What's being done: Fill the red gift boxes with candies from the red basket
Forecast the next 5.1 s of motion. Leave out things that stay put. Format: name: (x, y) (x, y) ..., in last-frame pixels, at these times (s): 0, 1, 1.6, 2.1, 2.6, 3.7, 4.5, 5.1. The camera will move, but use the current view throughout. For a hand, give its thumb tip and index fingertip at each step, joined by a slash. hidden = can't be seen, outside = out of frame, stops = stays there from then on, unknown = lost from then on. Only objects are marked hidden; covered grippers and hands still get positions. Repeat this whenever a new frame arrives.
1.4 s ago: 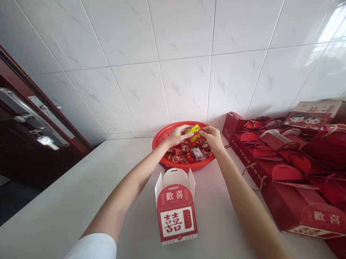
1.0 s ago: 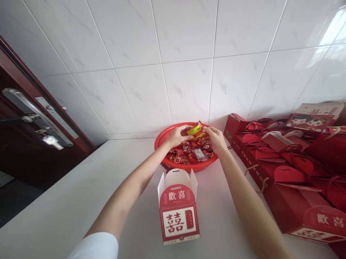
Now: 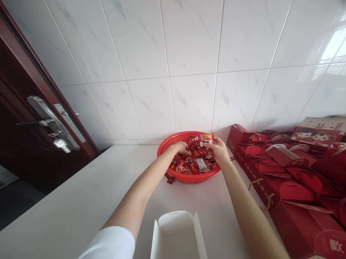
red snack packet with yellow label: (206, 140) (209, 139) (212, 141) (212, 139) (212, 139) (204, 152) (199, 177) (194, 180)
small red wrapped candy: hidden hidden hidden hidden (195, 141) (184, 159) (172, 182) (173, 176)
left hand: (190, 156)/(186, 154) (190, 139)/(195, 135) (199, 134)/(199, 132) unknown
right hand: (202, 144)/(209, 138) (203, 139)/(206, 138) (206, 138)/(208, 137) (207, 138)/(210, 137) (208, 138)/(211, 137) (196, 162)/(196, 152) (194, 194)/(185, 186) (195, 188)/(182, 186)

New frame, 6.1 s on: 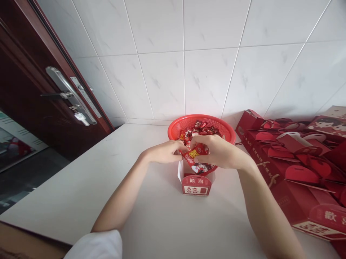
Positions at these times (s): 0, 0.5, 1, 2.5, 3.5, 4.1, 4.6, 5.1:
red gift box with double-happiness print: (196, 180) (196, 180) (196, 180) (197, 181) (197, 179) (200, 183) (203, 185) (205, 186)
red snack packet with yellow label: (197, 159) (194, 167) (196, 172) hidden hidden hidden hidden hidden
left hand: (179, 158)/(182, 160) (178, 157)/(192, 159) (185, 158)/(194, 158) (199, 157)/(190, 168) (197, 165)/(206, 157) (200, 170)/(201, 157) (205, 167)/(196, 175) (208, 179)/(200, 172)
right hand: (197, 155)/(192, 152) (195, 159)/(197, 159) (206, 152)/(206, 152) (205, 194)/(204, 182) (205, 196)/(199, 187) (214, 191)/(208, 189) (211, 180)/(213, 170) (212, 177)/(211, 169)

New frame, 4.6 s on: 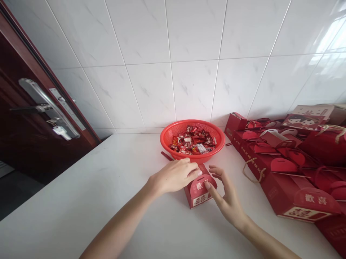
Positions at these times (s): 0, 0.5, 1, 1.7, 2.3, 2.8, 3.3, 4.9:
red gift box with double-happiness print: (200, 187) (202, 188) (202, 189) (204, 188) (204, 189) (218, 174) (263, 154) hidden
left hand: (200, 170)/(193, 179) (204, 182)/(196, 176) (204, 178)/(197, 177) (207, 178)/(202, 172) (211, 177)/(204, 176) (208, 169)/(207, 153) (195, 151)/(193, 156) (194, 152)/(191, 161)
right hand: (207, 182)/(208, 172) (208, 179)/(206, 171) (196, 199)/(204, 174) (196, 198)/(208, 170) (200, 192)/(203, 168) (219, 179)/(223, 158) (270, 158)/(286, 136) (309, 118)/(310, 116)

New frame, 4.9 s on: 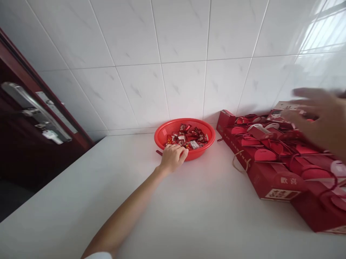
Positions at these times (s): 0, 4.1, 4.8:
red gift box with cord handles: hidden (112, 165) (113, 175)
left hand: (186, 149)/(183, 157) (114, 167)/(113, 151) (102, 149)/(114, 144)
right hand: (278, 113)/(281, 111) (207, 225)/(203, 234) (195, 174)/(189, 171)

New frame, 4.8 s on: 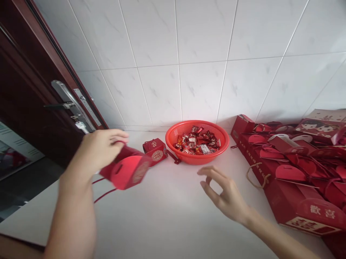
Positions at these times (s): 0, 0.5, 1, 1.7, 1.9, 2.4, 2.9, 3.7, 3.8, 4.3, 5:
red gift box with cord handles: (125, 168) (193, 177) (191, 178) (206, 179) (200, 181) (192, 188) (199, 193) (199, 190) (198, 189) (199, 200) (196, 195)
left hand: (118, 144)/(129, 140) (178, 157)/(186, 159) (192, 158)/(194, 156) (189, 179)/(197, 171) (184, 174)/(195, 169) (178, 175)/(183, 174) (187, 181)/(181, 184) (193, 162)/(186, 170) (192, 163)/(185, 170) (190, 170)/(188, 173) (184, 203)/(197, 175)
right hand: (204, 181)/(198, 178) (192, 174)/(192, 178) (194, 168)/(197, 175) (204, 153)/(204, 153) (204, 154)/(204, 154) (191, 174)/(196, 175) (208, 183)/(207, 180) (210, 187)/(205, 187) (211, 188)/(207, 187) (207, 202)/(206, 194) (207, 198)/(191, 188)

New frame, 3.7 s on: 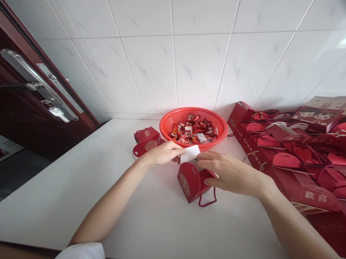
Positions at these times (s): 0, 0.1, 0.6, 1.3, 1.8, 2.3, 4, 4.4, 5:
red gift box with cord handles: (196, 180) (195, 179) (196, 190) (193, 186) (192, 183) (195, 181) (192, 175) stops
left hand: (190, 152)/(182, 161) (188, 153)/(181, 160) (186, 160)/(184, 163) (181, 195)/(194, 165) (183, 193)/(190, 163) (192, 196)/(190, 156) (189, 132)/(183, 137) (193, 150)/(194, 143) (193, 141)/(195, 134)
right hand: (208, 177)/(203, 178) (209, 178)/(205, 178) (205, 192)/(204, 184) (204, 189)/(188, 179) (203, 198)/(199, 189) (209, 192)/(197, 169) (207, 133)/(204, 134) (197, 123)/(197, 124) (197, 123)/(198, 125)

